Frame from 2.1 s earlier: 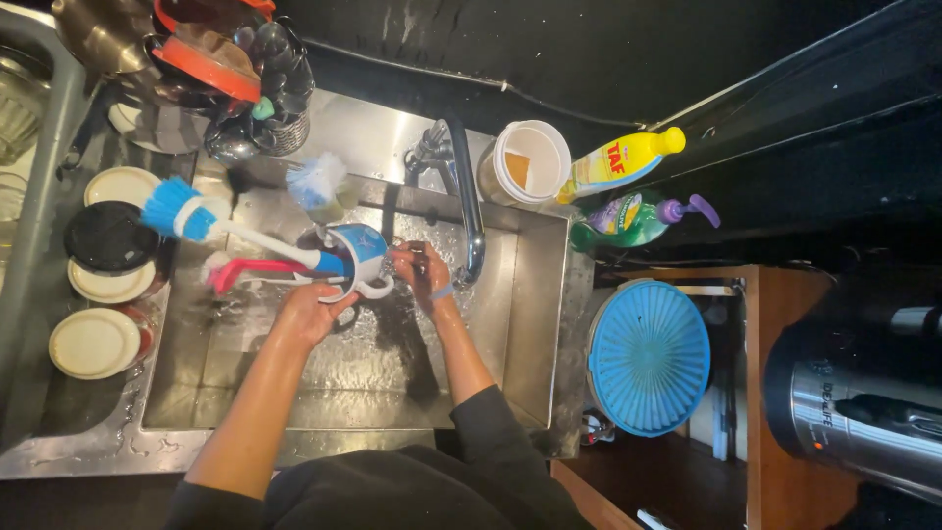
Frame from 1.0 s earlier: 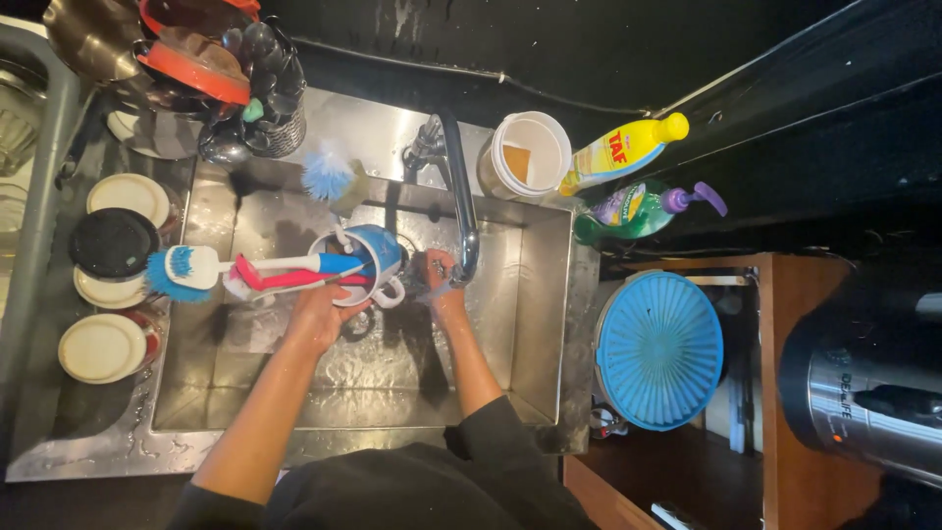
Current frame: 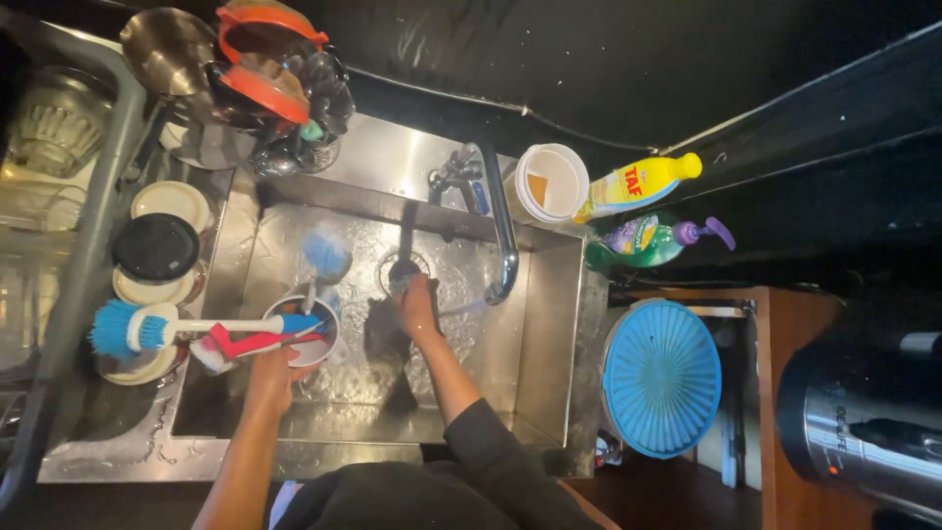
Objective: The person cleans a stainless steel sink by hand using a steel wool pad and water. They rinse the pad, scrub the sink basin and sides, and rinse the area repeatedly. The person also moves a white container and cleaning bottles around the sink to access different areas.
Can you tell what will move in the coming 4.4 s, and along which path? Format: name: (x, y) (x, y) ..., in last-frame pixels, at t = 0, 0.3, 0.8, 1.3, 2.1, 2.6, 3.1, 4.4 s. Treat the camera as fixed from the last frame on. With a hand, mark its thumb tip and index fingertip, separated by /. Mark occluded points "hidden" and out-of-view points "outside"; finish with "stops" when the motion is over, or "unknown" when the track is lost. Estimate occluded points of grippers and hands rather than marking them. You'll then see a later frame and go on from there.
blue and white mug holding brushes: (302, 330) (311, 341) (309, 355) (309, 360) (375, 246) (401, 161) (414, 157) hidden
steel wool pad: (402, 275) (404, 146) hidden hidden (450, 378) (447, 374) (428, 320) hidden
white dish brush with blue bristles and grip: (199, 325) (206, 340) (209, 347) (206, 353) (271, 240) (327, 186) (342, 177) hidden
red dish brush with white bristles: (250, 344) (254, 356) (252, 365) (252, 372) (313, 259) (373, 172) (393, 168) hidden
left hand: (297, 345)/(281, 321) (292, 363)/(290, 339) (286, 371)/(287, 358) (295, 375)/(287, 365) (367, 264)/(363, 234) (409, 176)/(395, 170) (444, 177)/(420, 181) (325, 391)/(322, 368)
right hand: (399, 291)/(411, 283) (407, 182)/(417, 157) (360, 118)/(367, 130) (357, 139)/(351, 129) (459, 361)/(463, 363) (449, 360)/(453, 363) (415, 308)/(417, 297) (428, 439)/(437, 422)

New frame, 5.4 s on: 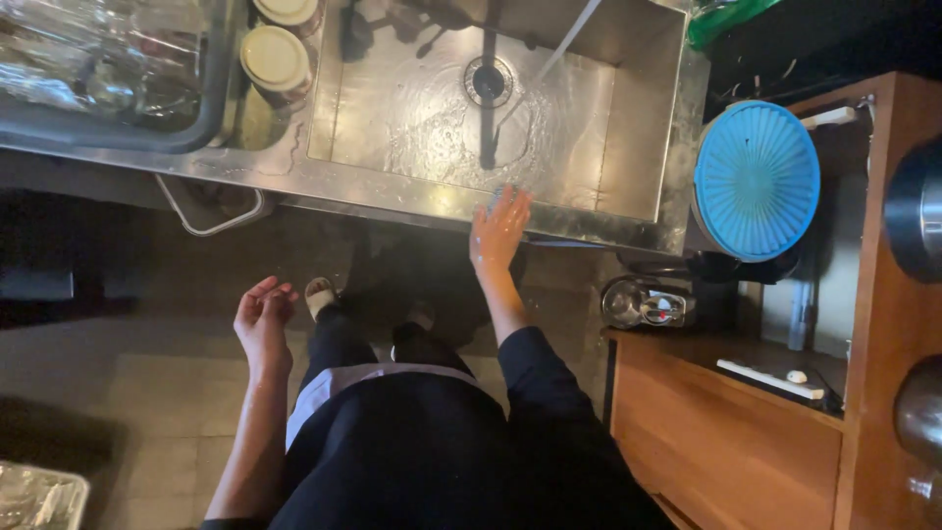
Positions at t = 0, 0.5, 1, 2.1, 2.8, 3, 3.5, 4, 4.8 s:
small white toothbrush: hidden hidden hidden outside outside outside outside (519, 28) (523, 107)
left hand: (279, 294)/(272, 281) (105, 304)/(97, 291) (146, 240)/(148, 230) (502, 153)/(516, 131) (569, 58)/(565, 61) (530, 62)/(529, 78) outside (514, 39)/(518, 37) (517, 131)/(514, 141)
right hand: (479, 206)/(505, 185) (172, 192)/(144, 176) (424, 181)/(433, 160) (658, 158)/(673, 144) outside outside (544, 60)/(541, 62) (572, 3)/(564, 21) (561, 21)/(545, 43)

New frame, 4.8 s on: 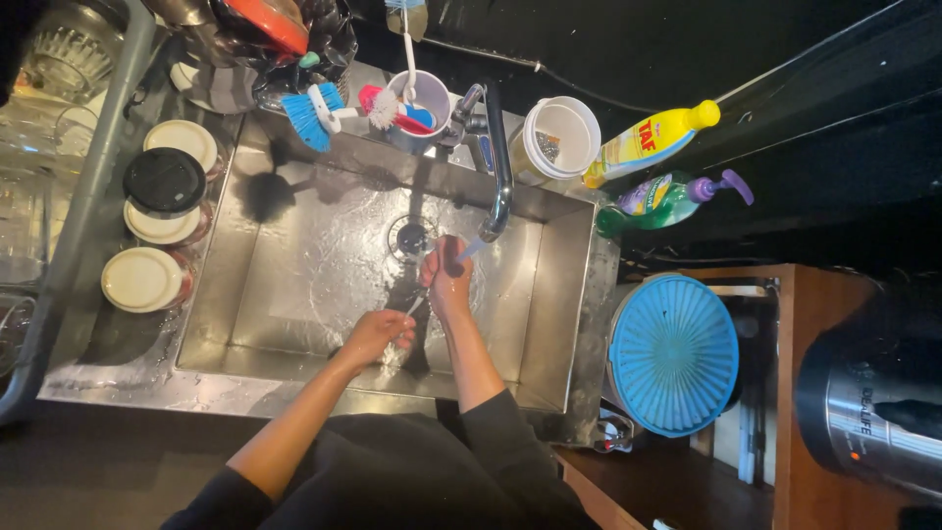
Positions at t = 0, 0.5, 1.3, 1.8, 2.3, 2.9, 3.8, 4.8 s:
steel wool pad: (548, 146) (548, 146) (548, 146) (548, 146) (548, 146) (548, 146) (545, 139) (352, 190)
small white toothbrush: (417, 303) (416, 284) (403, 92) stops
white dish brush with blue bristles and grip: (337, 113) (337, 113) (337, 113) (335, 110) (402, 162) (423, 161) (423, 161) (436, 146)
left hand: (414, 321)/(415, 323) (399, 294)/(401, 290) (424, 128)/(415, 126) (327, 146)/(299, 83) (402, 203)/(407, 137) (400, 204)/(410, 202) (430, 307)/(435, 288) (236, 338)/(239, 337)
right hand: (448, 234)/(433, 253) (467, 243)/(461, 247) (468, 294)/(453, 291) (449, 298)/(440, 297) (446, 295)/(439, 293) (436, 216)/(433, 213) (545, 134)/(554, 137) (408, 172)/(422, 171)

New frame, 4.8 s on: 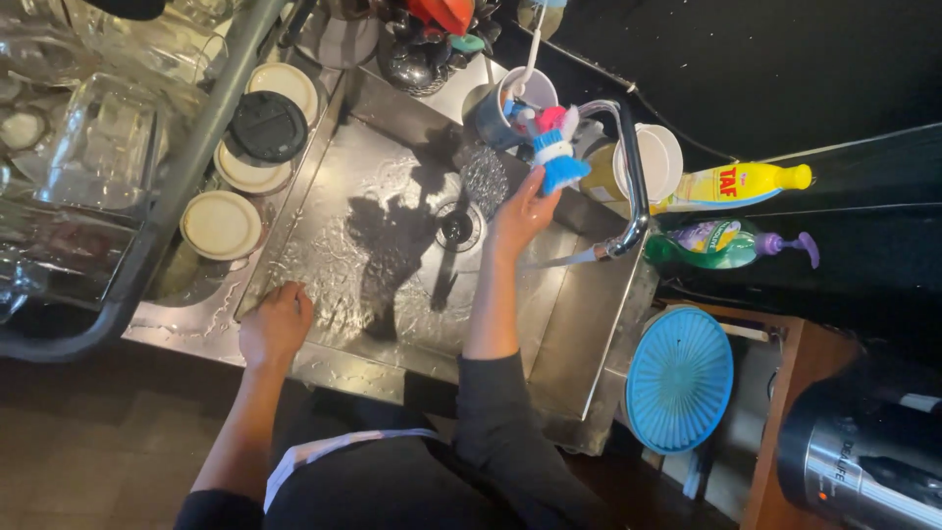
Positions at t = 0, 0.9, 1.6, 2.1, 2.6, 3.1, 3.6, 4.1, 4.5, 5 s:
steel wool pad: (487, 177) (535, 100) (327, 267) (322, 230) (355, 146) (359, 117) (415, 211) (515, 250) (549, 282) (564, 243)
white dish brush with blue bristles and grip: (548, 144) (548, 60) stops
left hand: (297, 295)/(298, 294) (297, 292)/(297, 295) (308, 286)/(307, 286) (316, 285)/(311, 288) (315, 285)/(311, 284) (316, 284)/(312, 284) (316, 284)/(305, 293) (314, 279)/(301, 287) (293, 280)/(294, 296) (296, 296)/(279, 315)
right hand: (533, 168)/(540, 168) (578, 112)/(590, 109) (333, 281)/(330, 270) (331, 254)/(322, 246) (357, 168)/(351, 160) (362, 151)/(357, 143) (406, 237)/(412, 213) (499, 271)/(502, 253) (537, 290)/(555, 282) (551, 246)/(562, 242)

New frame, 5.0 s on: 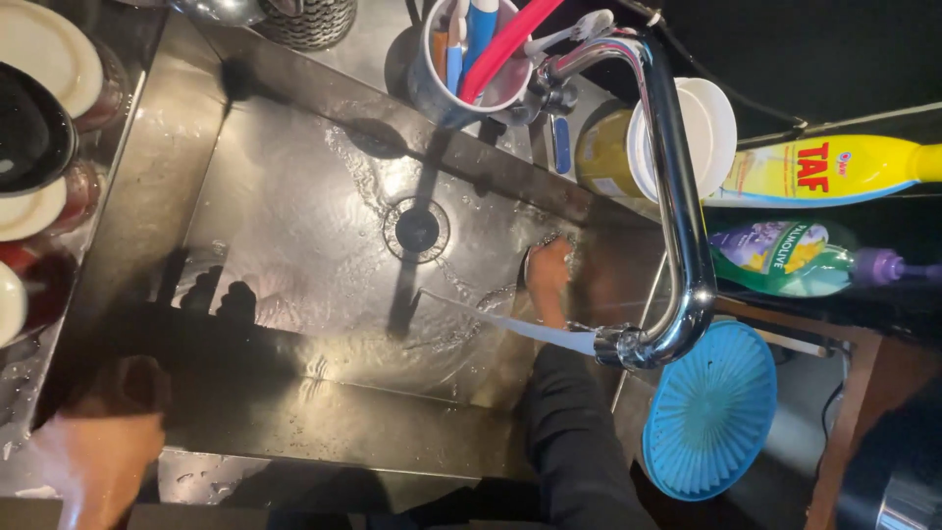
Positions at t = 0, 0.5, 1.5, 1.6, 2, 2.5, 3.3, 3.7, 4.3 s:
steel wool pad: (549, 246) (563, 231) (445, 314) (461, 328) (444, 374) (174, 332) (220, 88) (234, 70) (373, 155)
left hand: (149, 372)/(127, 400) (132, 377)/(118, 396) (131, 366)/(141, 390) (134, 363)/(142, 381) (158, 362)/(149, 369) (156, 375)/(144, 386) (149, 373)/(148, 386) (147, 373)/(146, 383) (142, 378)/(135, 391)
right hand: (535, 242)/(550, 236) (558, 236)/(566, 235) (458, 347)/(464, 312) (469, 359)/(469, 323) (462, 392)/(449, 392) (187, 355)/(185, 339) (223, 90)/(231, 54) (235, 77)/(248, 61) (383, 165)/(393, 167)

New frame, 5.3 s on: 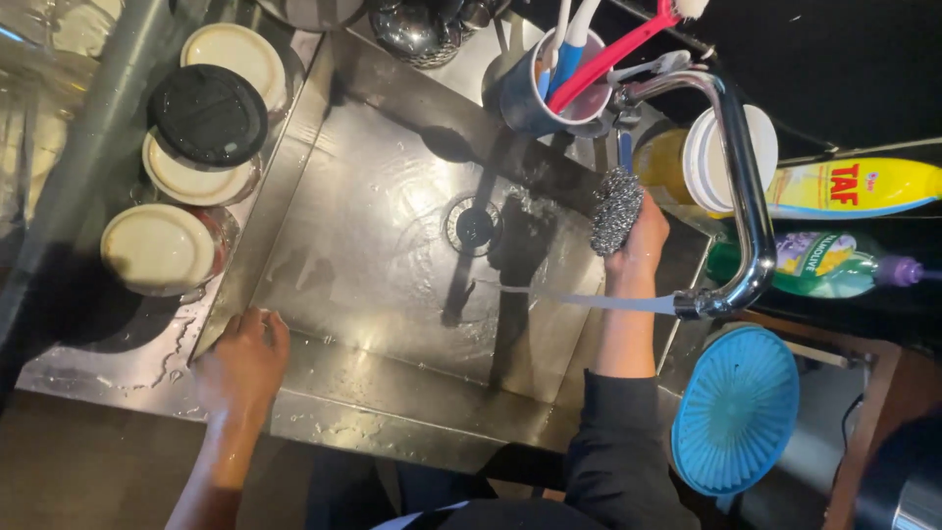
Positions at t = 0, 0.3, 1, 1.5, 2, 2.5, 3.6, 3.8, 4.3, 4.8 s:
steel wool pad: (615, 212) (642, 190) (512, 196) (400, 137) (317, 177) (302, 218) (365, 101) (356, 106) (552, 209) (603, 291)
chrome faucet lever: (624, 152) (633, 139) (678, 118) (678, 118) (678, 118) (678, 118) (678, 118) (678, 118) (678, 118) hidden
right hand: (635, 188)/(631, 189) (664, 160)/(652, 160) (502, 199)/(522, 190) (407, 161)/(404, 143) (336, 202)/(330, 194) (322, 226)/(314, 220) (368, 110)/(365, 88) (359, 114)/(358, 115) (553, 219)/(557, 200) (599, 304)/(597, 304)

